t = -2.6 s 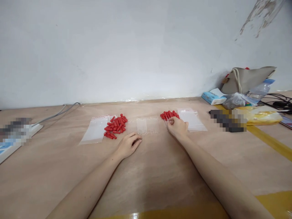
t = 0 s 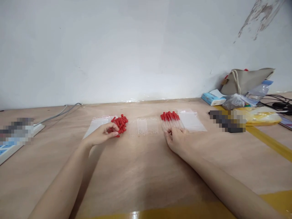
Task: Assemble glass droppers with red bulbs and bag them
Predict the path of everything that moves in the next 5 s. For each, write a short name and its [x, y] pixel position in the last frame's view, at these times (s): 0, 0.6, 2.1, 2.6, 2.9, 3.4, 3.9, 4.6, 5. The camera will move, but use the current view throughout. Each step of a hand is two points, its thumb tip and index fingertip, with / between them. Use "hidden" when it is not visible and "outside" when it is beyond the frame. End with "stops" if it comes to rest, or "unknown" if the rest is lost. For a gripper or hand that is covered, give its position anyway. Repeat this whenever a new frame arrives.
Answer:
red rubber bulb: [114, 131] [143, 139] [143, 142] [162, 116] [160, 118] stops
clear glass dropper tube: [164, 129] [154, 138] [152, 141] [165, 125] [163, 125] hidden hidden hidden hidden
red rubber bulb: hidden hidden hidden hidden hidden hidden [110, 129] [107, 132] [142, 138]
clear glass dropper tube: hidden hidden hidden hidden hidden hidden hidden [161, 123] [155, 135]
left hand: [121, 133]/[119, 133] [145, 141]/[146, 139] [146, 143]/[147, 143] [142, 143]/[144, 142] [141, 143]/[144, 142] [141, 143]/[144, 141] [119, 132]/[116, 132] [112, 135]/[109, 136] [143, 138]/[145, 135]
right hand: [166, 131]/[168, 133] [159, 141]/[155, 139] [154, 141]/[153, 143] [168, 125]/[166, 127] [163, 122]/[164, 127] [162, 122]/[163, 124] [158, 125]/[159, 130] [162, 123]/[162, 124] [160, 136]/[155, 135]

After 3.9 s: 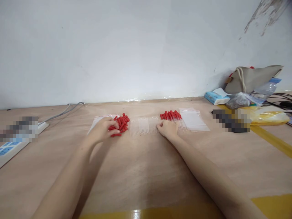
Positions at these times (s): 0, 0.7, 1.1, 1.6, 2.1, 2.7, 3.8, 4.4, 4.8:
red rubber bulb: [112, 128] [108, 131] [144, 137] [144, 138] [145, 141] [145, 144] [162, 116] stops
clear glass dropper tube: hidden [163, 123] [157, 134] [154, 137] [154, 139] [154, 142] [165, 123] hidden hidden
left hand: [120, 131]/[118, 131] [114, 134]/[111, 135] [144, 138]/[147, 134] [146, 139]/[147, 137] [147, 142]/[149, 143] [148, 145]/[149, 145] [145, 141]/[147, 137] [145, 141]/[147, 141] [122, 136]/[122, 136]
right hand: [160, 125]/[161, 129] [164, 123]/[164, 123] [162, 136]/[157, 134] [159, 139]/[154, 137] [160, 138]/[154, 138] [157, 141]/[157, 143] [165, 120]/[167, 126] [157, 124]/[160, 127] [159, 123]/[160, 127]

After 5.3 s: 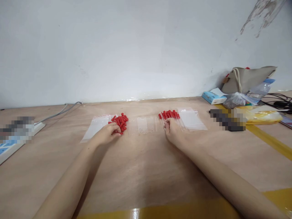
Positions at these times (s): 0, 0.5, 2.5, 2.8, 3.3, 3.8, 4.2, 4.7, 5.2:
red rubber bulb: [117, 131] [143, 137] hidden [157, 116] stops
clear glass dropper tube: [163, 120] [153, 135] hidden [161, 123] hidden hidden hidden hidden hidden
clear glass dropper tube: hidden hidden hidden hidden hidden hidden [154, 118] [158, 127] [157, 130]
left hand: [122, 134]/[121, 135] [145, 139]/[146, 135] [142, 140]/[144, 134] [143, 140]/[145, 137] [143, 140]/[144, 140] [142, 140]/[144, 140] [142, 140]/[143, 140] [131, 131]/[126, 130] [116, 137]/[111, 132]
right hand: [166, 124]/[164, 121] [159, 137]/[156, 137] unknown

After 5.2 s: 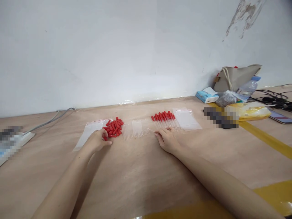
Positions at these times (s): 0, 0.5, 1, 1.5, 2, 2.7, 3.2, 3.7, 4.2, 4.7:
red rubber bulb: [105, 138] [103, 136] [101, 144] [135, 141] [136, 139] [138, 146] [141, 139] [155, 117] hidden hidden
clear glass dropper tube: [153, 132] [153, 133] [152, 134] [149, 138] [147, 140] [148, 145] [150, 140] [158, 123] hidden hidden
left hand: [111, 142]/[106, 138] [111, 138]/[105, 138] [103, 147]/[107, 140] [139, 142]/[136, 140] [140, 141]/[141, 139] [142, 148]/[143, 148] [139, 145]/[139, 140] [139, 148]/[140, 147] [140, 148]/[140, 148] [135, 142]/[133, 144]
right hand: [157, 134]/[156, 135] [158, 136]/[156, 136] [157, 135]/[155, 135] [154, 140]/[151, 139] [151, 143]/[147, 142] [152, 144]/[150, 146] [152, 139]/[152, 141] [156, 121]/[159, 125] [149, 125]/[152, 128] [149, 125]/[150, 126]

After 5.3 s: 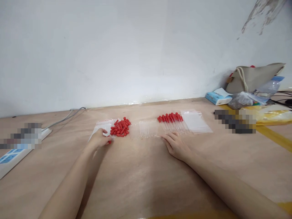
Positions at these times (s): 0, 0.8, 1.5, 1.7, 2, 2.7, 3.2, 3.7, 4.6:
red rubber bulb: [110, 141] [143, 141] [143, 148] [144, 149] [144, 149] [145, 148] [145, 150] [151, 137] [160, 120]
clear glass dropper tube: [159, 137] [154, 141] [154, 146] [154, 147] [154, 148] [154, 147] [154, 148] [160, 141] [163, 126]
left hand: [114, 138]/[110, 133] [146, 143]/[142, 140] [148, 148]/[150, 149] [149, 150]/[149, 149] [149, 152]/[150, 150] [148, 150]/[150, 147] [149, 151]/[151, 150] [145, 148]/[145, 138] [146, 149]/[148, 147]
right hand: [166, 140]/[161, 137] [160, 144]/[156, 142] [159, 146]/[155, 146] [158, 147]/[155, 148] [157, 149]/[154, 149] [158, 148]/[155, 149] [157, 148]/[153, 149] [161, 141]/[162, 143] [159, 124]/[161, 128]

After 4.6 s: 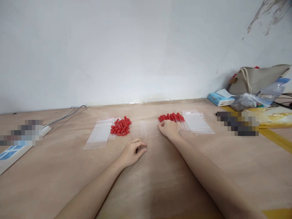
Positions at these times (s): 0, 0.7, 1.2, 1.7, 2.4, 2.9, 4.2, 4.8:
red rubber bulb: hidden [123, 133] [121, 136] [145, 142] [146, 149] [146, 153] [161, 120] hidden
clear glass dropper tube: hidden [159, 129] [161, 139] [155, 143] [155, 148] [156, 152] [164, 126] hidden
left hand: [146, 149]/[148, 147] [127, 136]/[127, 137] [123, 137]/[123, 137] [147, 145]/[148, 143] [148, 150]/[150, 151] [150, 154]/[151, 155] [145, 149]/[146, 149] [144, 148]/[145, 147]
right hand: [160, 124]/[162, 128] [161, 132]/[160, 133] [165, 141]/[162, 140] [160, 146]/[157, 144] [159, 149]/[155, 149] [158, 151]/[157, 154] [164, 125]/[165, 129] [159, 130]/[159, 130]

